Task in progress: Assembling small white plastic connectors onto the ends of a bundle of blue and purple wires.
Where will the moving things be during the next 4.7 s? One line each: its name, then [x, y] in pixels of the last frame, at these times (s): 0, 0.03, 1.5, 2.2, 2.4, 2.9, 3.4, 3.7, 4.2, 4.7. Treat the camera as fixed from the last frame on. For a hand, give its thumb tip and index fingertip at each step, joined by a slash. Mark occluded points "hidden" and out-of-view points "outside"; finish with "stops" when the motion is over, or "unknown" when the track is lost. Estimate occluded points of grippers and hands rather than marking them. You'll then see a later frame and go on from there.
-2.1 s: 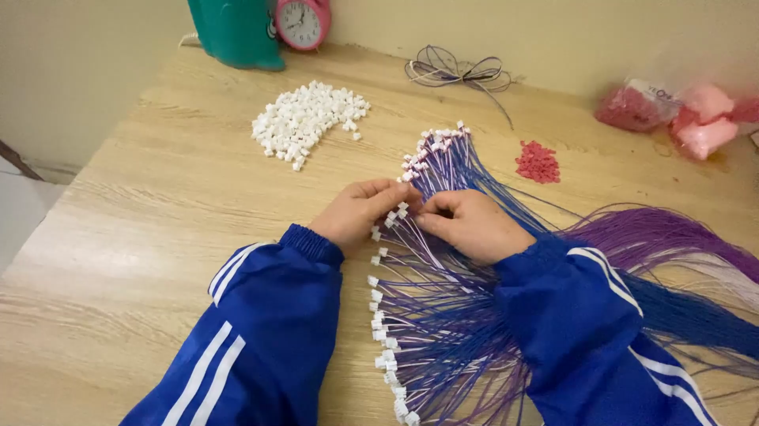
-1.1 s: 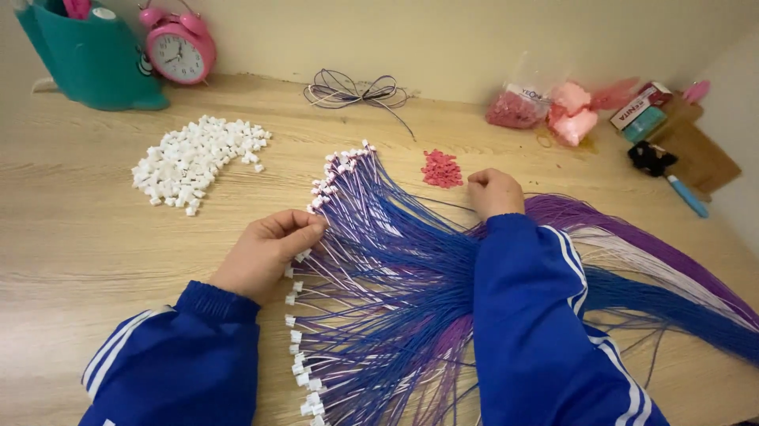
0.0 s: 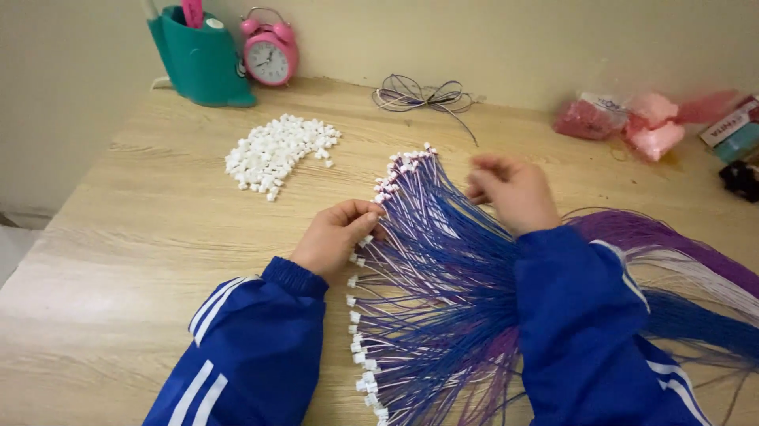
right hand: [474, 175]/[474, 163] [462, 180]/[460, 169] [392, 226]/[391, 216] [391, 229]/[389, 210] [394, 226]/[392, 211] [389, 233]/[390, 223] [386, 226]/[385, 219] [384, 225]/[384, 218] [383, 224]/[381, 216] [384, 219]/[382, 213]

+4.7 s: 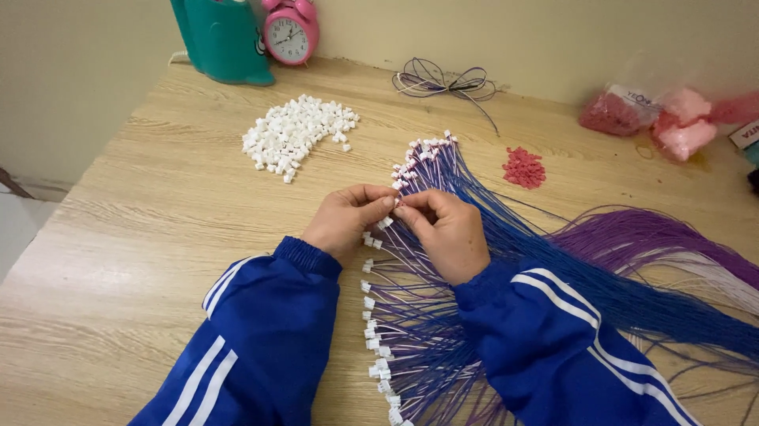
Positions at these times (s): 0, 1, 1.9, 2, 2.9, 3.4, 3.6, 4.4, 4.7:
white connector with attached wires: [396, 202] [398, 206] [405, 202] [408, 202] [428, 194] [425, 202] [427, 195] hidden hidden
white connector with attached wires: [385, 222] [385, 222] [385, 222] [385, 222] [397, 208] [401, 203] [401, 205] [413, 201] [412, 200]
right hand: [403, 207]/[401, 200] [404, 207]/[403, 201] [397, 235]/[403, 223] [400, 234]/[405, 229] [418, 220]/[418, 227] [430, 208]/[427, 204] [443, 195]/[441, 189] [537, 186]/[535, 179] [537, 187]/[537, 182]

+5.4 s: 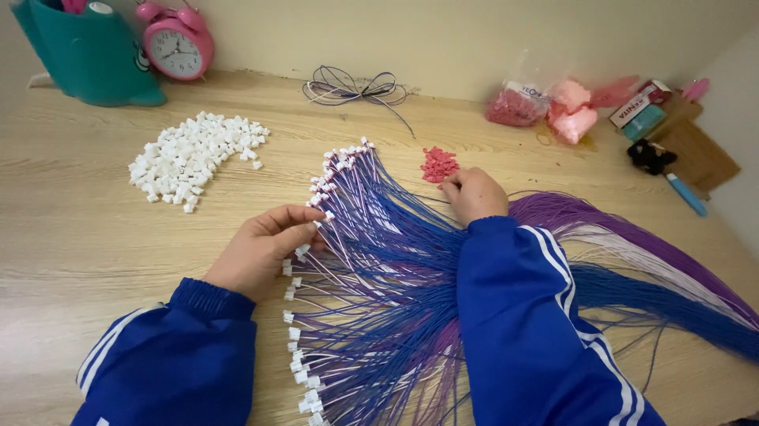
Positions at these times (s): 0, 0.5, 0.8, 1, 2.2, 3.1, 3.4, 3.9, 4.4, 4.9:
small red plastic clip: [441, 186] [438, 162] [370, 180] [329, 213] [325, 228] hidden hidden hidden [320, 226] [319, 227]
right hand: [444, 184]/[444, 184] [437, 164]/[438, 162] [372, 183]/[367, 174] [333, 215]/[326, 209] [330, 235]/[318, 213] [327, 235]/[322, 223] [322, 233]/[325, 225] [324, 234]/[323, 226] stops

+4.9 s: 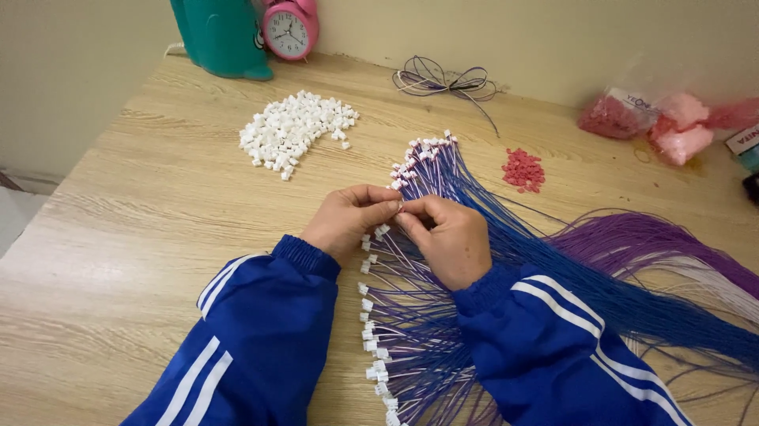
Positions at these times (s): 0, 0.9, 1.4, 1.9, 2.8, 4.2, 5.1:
white connector with attached wires: hidden [383, 230] [383, 230] [383, 230] [383, 230] [406, 209] [406, 210]
small red plastic clip: hidden hidden hidden hidden hidden [515, 191] [468, 180]
right hand: [404, 215]/[400, 208] [400, 221]/[405, 198] [412, 205]/[406, 200] [411, 204]/[402, 202] [403, 243]/[406, 240] [516, 193]/[520, 191] [475, 184]/[466, 176]

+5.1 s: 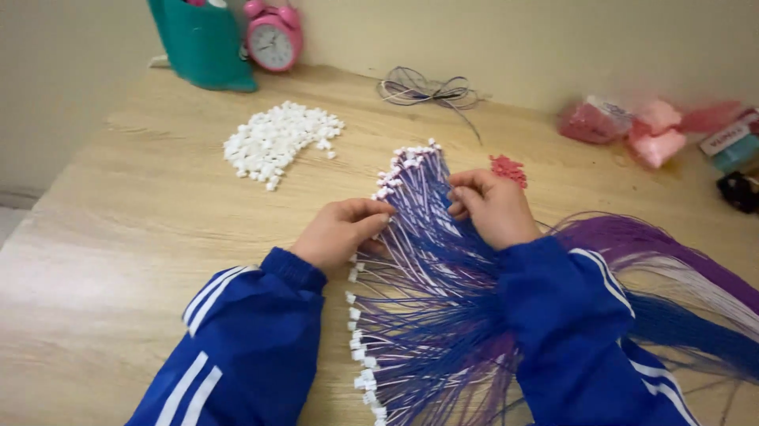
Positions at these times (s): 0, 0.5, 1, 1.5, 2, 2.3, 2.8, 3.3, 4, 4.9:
small red plastic clip: [452, 187] [393, 218] [395, 217] [391, 216] [391, 216] [390, 214] [390, 215] [390, 213] hidden hidden
right hand: [459, 191]/[449, 183] [402, 222]/[394, 216] [404, 222]/[400, 212] [402, 220]/[393, 213] [399, 221]/[395, 211] [397, 217]/[393, 210] [391, 219]/[389, 208] [390, 217]/[390, 208] [390, 237]/[394, 230] [392, 224]/[390, 221]

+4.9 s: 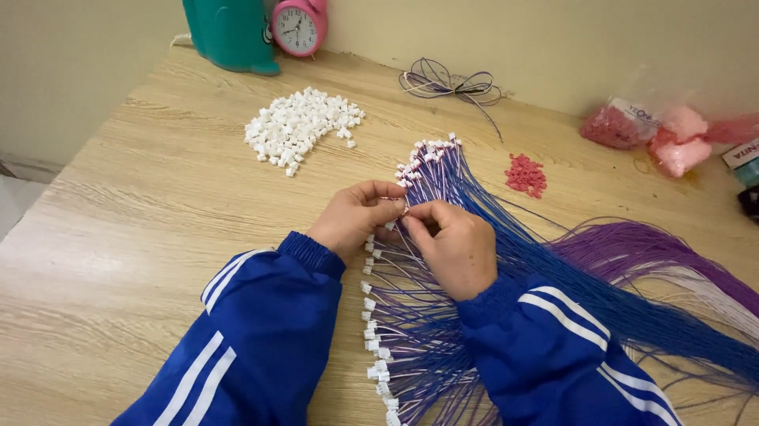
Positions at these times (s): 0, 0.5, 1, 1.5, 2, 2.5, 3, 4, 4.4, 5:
left hand: [407, 206]/[402, 195] [404, 204]/[400, 191] [405, 206]/[401, 193] [402, 208]/[399, 192] [405, 212]/[403, 194] [406, 211]/[403, 193] [401, 210]/[403, 201] [407, 223]/[412, 209] stops
right hand: [412, 217]/[410, 214] [411, 216]/[413, 209] [411, 215]/[407, 215] [412, 213]/[408, 209] [406, 214]/[401, 212] [408, 212]/[401, 208] [423, 215]/[425, 201] [527, 199]/[528, 195] [525, 195]/[529, 194] [533, 187]/[534, 195]

